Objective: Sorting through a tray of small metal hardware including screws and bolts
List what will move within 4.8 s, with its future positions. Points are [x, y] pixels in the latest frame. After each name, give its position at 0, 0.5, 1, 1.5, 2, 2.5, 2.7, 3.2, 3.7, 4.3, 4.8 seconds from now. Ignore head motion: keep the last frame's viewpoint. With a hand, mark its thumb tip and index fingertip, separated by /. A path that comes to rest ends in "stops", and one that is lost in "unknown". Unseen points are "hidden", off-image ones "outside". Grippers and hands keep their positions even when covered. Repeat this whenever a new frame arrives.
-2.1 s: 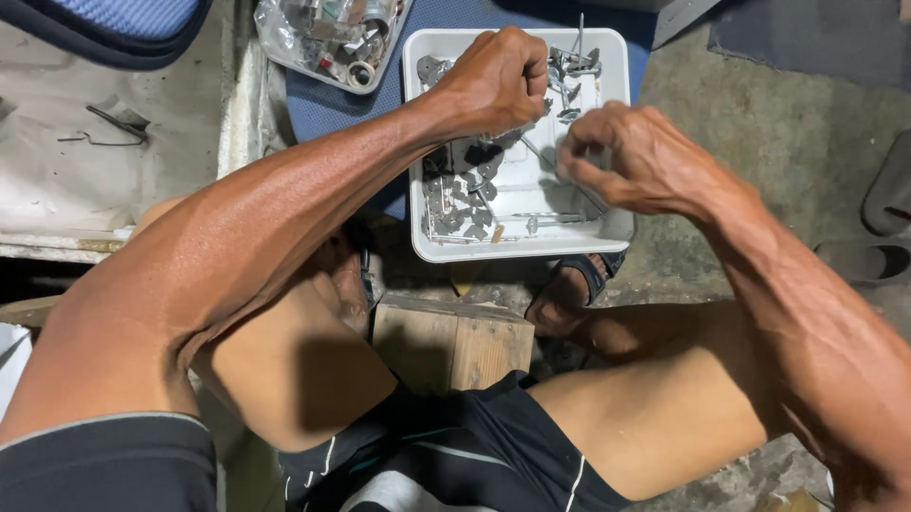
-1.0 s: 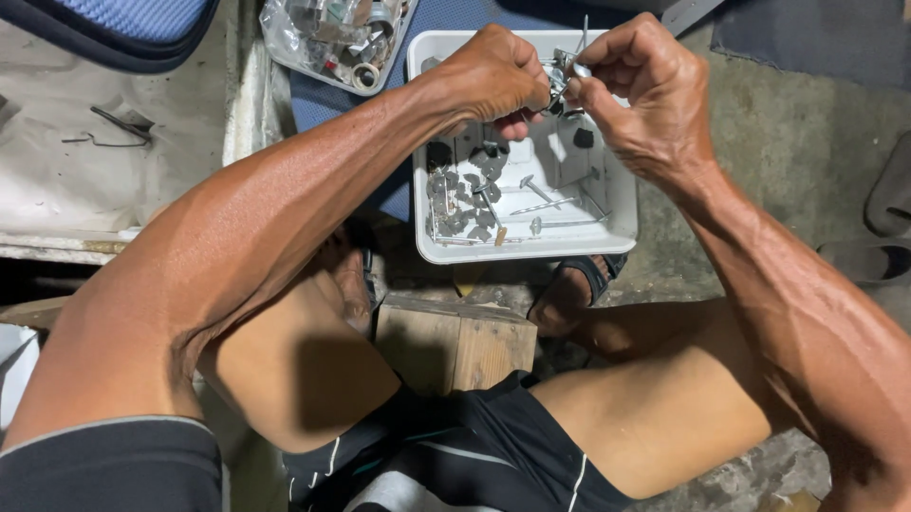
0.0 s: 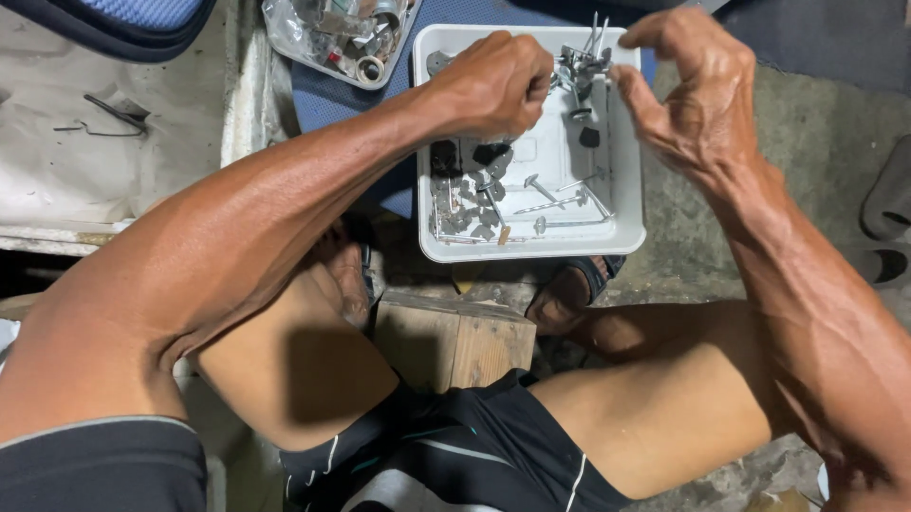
silver roofing nail: [541, 189] [563, 156] [590, 114] [612, 80] [592, 76] [585, 79] [568, 94] hidden hidden hidden hidden
silver roofing nail: hidden hidden [584, 176] [584, 176] [584, 176] [584, 176] [584, 176] [620, 169] [660, 160] [644, 127] [609, 113]
left hand: [519, 101]/[531, 108] [509, 94]/[514, 107] [512, 70]/[521, 92] [567, 108]/[573, 95] [570, 98]/[574, 85] [578, 80]/[583, 68] [575, 87]/[575, 81] [524, 78]/[524, 90] [576, 126]/[575, 136] [603, 97]/[603, 99] [586, 95]/[584, 96]
right hand: [622, 55]/[630, 54] [540, 197]/[536, 185] [596, 121]/[601, 105] [605, 79]/[622, 68] [601, 73]/[614, 68] [595, 79]/[598, 69] [577, 95]/[597, 81] [600, 180]/[598, 170] [700, 176]/[689, 169] [682, 141]/[670, 153] [635, 130]/[632, 132]

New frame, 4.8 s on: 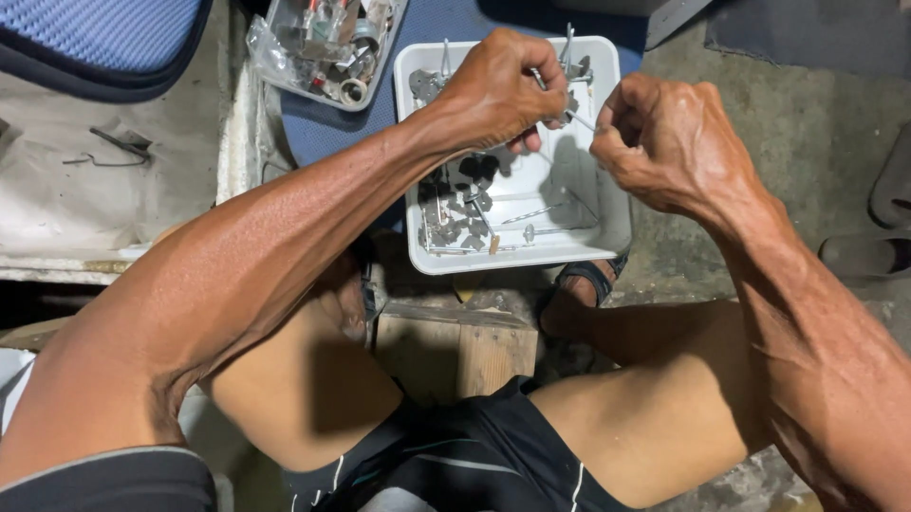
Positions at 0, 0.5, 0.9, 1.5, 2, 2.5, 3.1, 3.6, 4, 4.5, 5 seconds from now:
silver roofing nail: [582, 122] [589, 88] [592, 109] hidden hidden hidden hidden hidden hidden hidden hidden
silver roofing nail: [582, 208] [582, 208] [582, 208] [582, 208] [565, 181] [545, 148] [551, 139] [564, 123] hidden hidden hidden
silver roofing nail: [480, 215] [480, 215] [480, 215] [480, 215] [480, 215] [480, 215] [480, 215] [480, 215] [480, 215] [520, 179] [574, 131]
dark gray washer: [569, 107] [569, 104] [593, 105] hidden hidden hidden hidden hidden hidden hidden hidden
dark gray washer: hidden hidden hidden hidden hidden [526, 118] [538, 127] [564, 123] hidden hidden hidden
left hand: [561, 105]/[559, 106] [568, 69]/[568, 82] [588, 85]/[585, 95] [497, 132]/[480, 127] [480, 90]/[488, 104] [524, 112]/[521, 112] [534, 123]/[530, 126] [552, 119]/[557, 123] [486, 121]/[480, 133] [495, 107]/[496, 111] [497, 116]/[506, 128]
right hand: [610, 137]/[608, 139] [568, 112]/[584, 79] [588, 133]/[586, 93] [599, 154]/[601, 148] [582, 243]/[595, 231] [569, 173]/[568, 174] [577, 155]/[576, 161] [592, 119]/[589, 131] [558, 179]/[552, 182] [495, 207]/[481, 203] [562, 145]/[574, 132]

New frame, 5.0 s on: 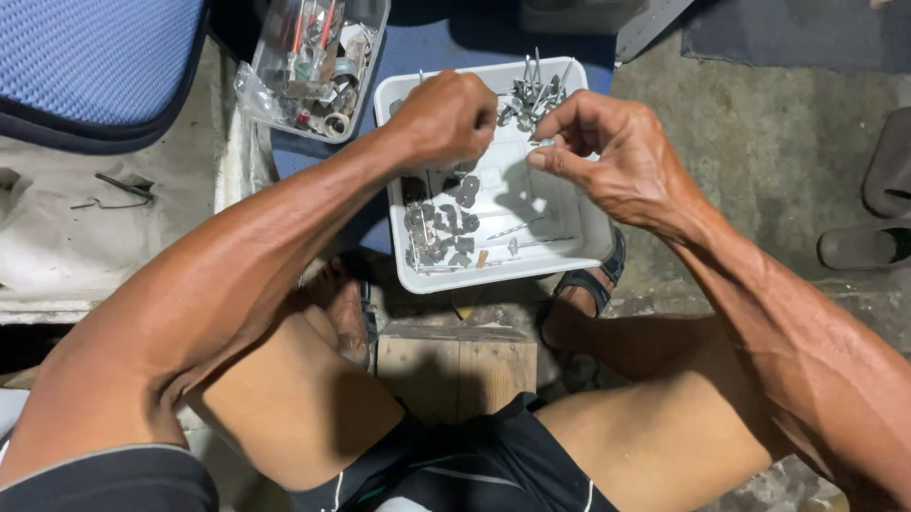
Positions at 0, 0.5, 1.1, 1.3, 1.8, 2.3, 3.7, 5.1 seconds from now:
silver roofing nail: [542, 144] [543, 148] [535, 149] [527, 133] [526, 138] hidden hidden hidden
left hand: [476, 134]/[484, 144] [513, 131]/[508, 131] [509, 122]/[507, 121] [506, 121]/[508, 120] [505, 127]/[505, 132] [495, 132]/[498, 137] [468, 178]/[469, 194] [485, 140]/[479, 138]
right hand: [533, 157]/[543, 144] [535, 159]/[546, 148] [531, 161]/[537, 150] [533, 156]/[540, 149] [534, 154]/[540, 111] [537, 125]/[556, 138] [520, 138]/[521, 138] [517, 144]/[515, 140]

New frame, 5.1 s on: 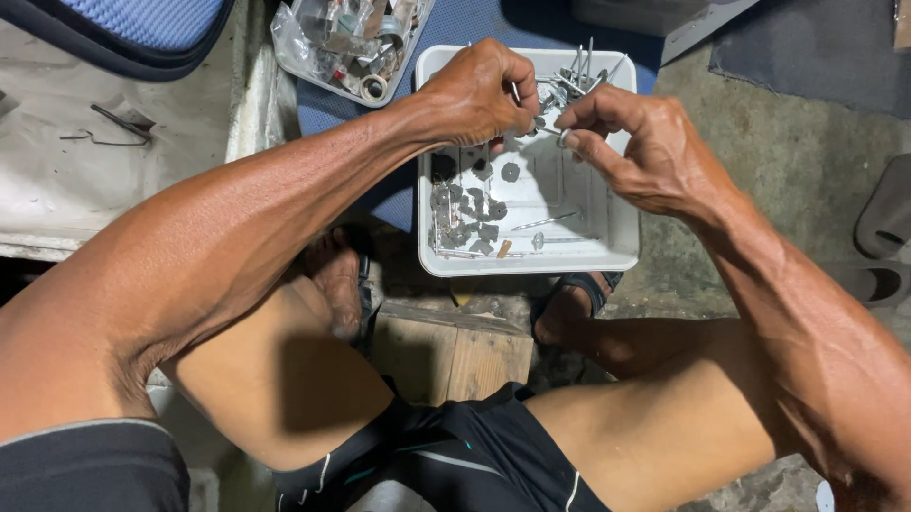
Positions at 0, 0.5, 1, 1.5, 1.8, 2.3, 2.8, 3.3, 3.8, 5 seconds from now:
silver roofing nail: [551, 131] [587, 117] hidden hidden hidden hidden hidden hidden hidden hidden
silver roofing nail: hidden hidden hidden hidden hidden [524, 103] [527, 100] [545, 94] [563, 91] [568, 98]
dark gray washer: hidden hidden hidden hidden hidden [506, 72] [518, 84] [534, 91] [561, 93] hidden
left hand: [532, 128]/[529, 125] [517, 80]/[524, 94] [488, 70]/[511, 97] [514, 49]/[519, 46] [500, 45]/[503, 54] [486, 64]/[500, 65] [506, 84]/[507, 81] [530, 77]/[526, 73] [554, 88]/[558, 86] [589, 66]/[576, 82]
right hand: [569, 137]/[566, 133] [595, 123]/[600, 113] [579, 147]/[589, 133] [507, 142]/[505, 117] [502, 136]/[496, 141] [545, 122]/[542, 122] [548, 122]/[543, 122] [565, 98]/[565, 90] [566, 95]/[563, 72] [593, 105]/[600, 97]

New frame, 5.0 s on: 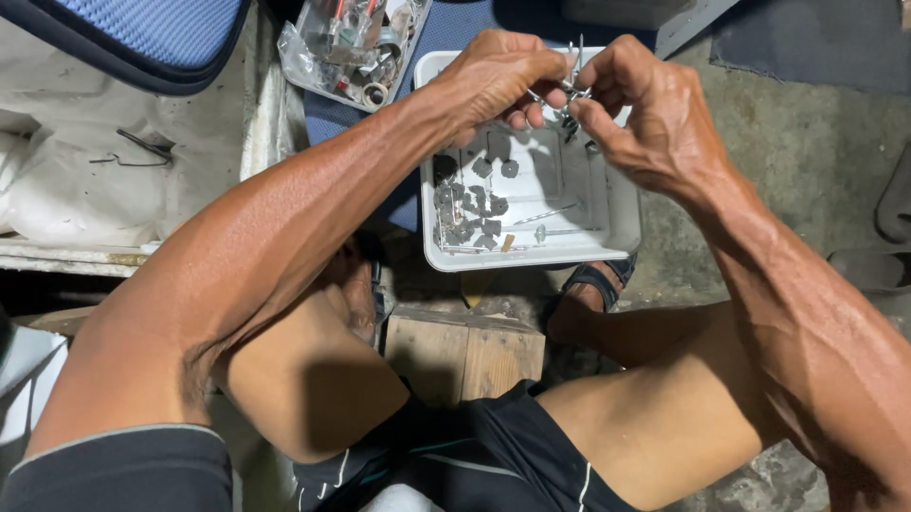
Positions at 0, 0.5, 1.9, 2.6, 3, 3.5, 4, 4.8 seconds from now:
left hand: [577, 62]/[565, 78] [527, 108]/[511, 106] [536, 105]/[532, 107] [535, 100]/[534, 110] [554, 105]/[551, 111] [507, 112]/[518, 123] [531, 97]/[517, 120] [505, 169]/[506, 163]
right hand: [582, 99]/[589, 90] [590, 101]/[603, 97] [578, 119]/[580, 108] [566, 128]/[569, 124] [574, 119]/[573, 103] [586, 133]/[602, 137] [587, 170]/[592, 144] [597, 112]/[595, 116]

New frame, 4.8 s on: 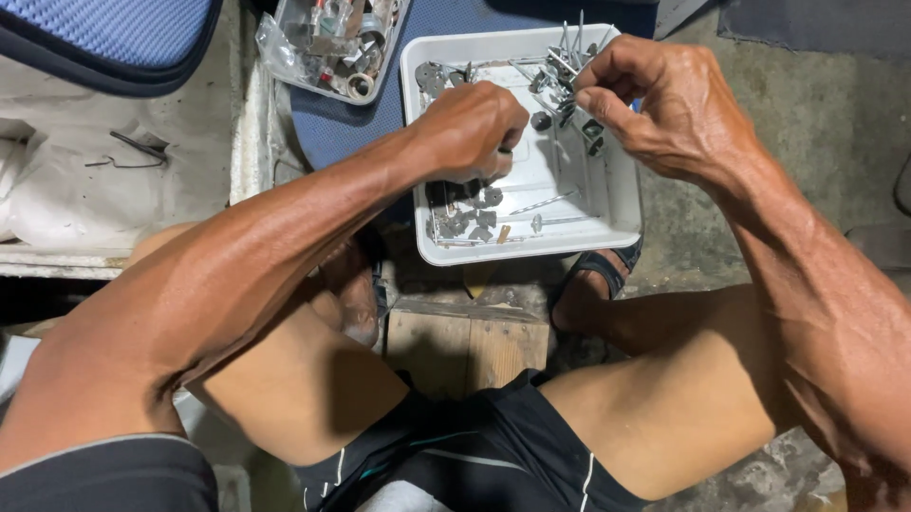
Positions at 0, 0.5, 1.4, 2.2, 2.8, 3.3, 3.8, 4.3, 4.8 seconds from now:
silver roofing nail: [568, 115] [557, 138] [553, 125] hidden hidden hidden hidden hidden hidden
silver roofing nail: hidden hidden hidden hidden [544, 98] [541, 118] [532, 133] [544, 113] [545, 108]
dark gray washer: hidden hidden hidden hidden hidden hidden [521, 129] [537, 110] [542, 111]
left hand: [498, 157]/[498, 151] [521, 116]/[518, 113] [556, 114]/[553, 119] [433, 120]/[460, 123] [529, 91]/[520, 99] [463, 146]/[475, 152] [501, 136]/[508, 124] [532, 114]/[525, 107] [541, 108]/[534, 110]
right hand: [587, 93]/[586, 98] [569, 134]/[564, 135] [568, 122]/[576, 127] [565, 133]/[577, 128] [541, 104]/[552, 89] [546, 121]/[543, 113] [538, 140]/[534, 135] [550, 119]/[548, 108] [548, 113]/[550, 102]

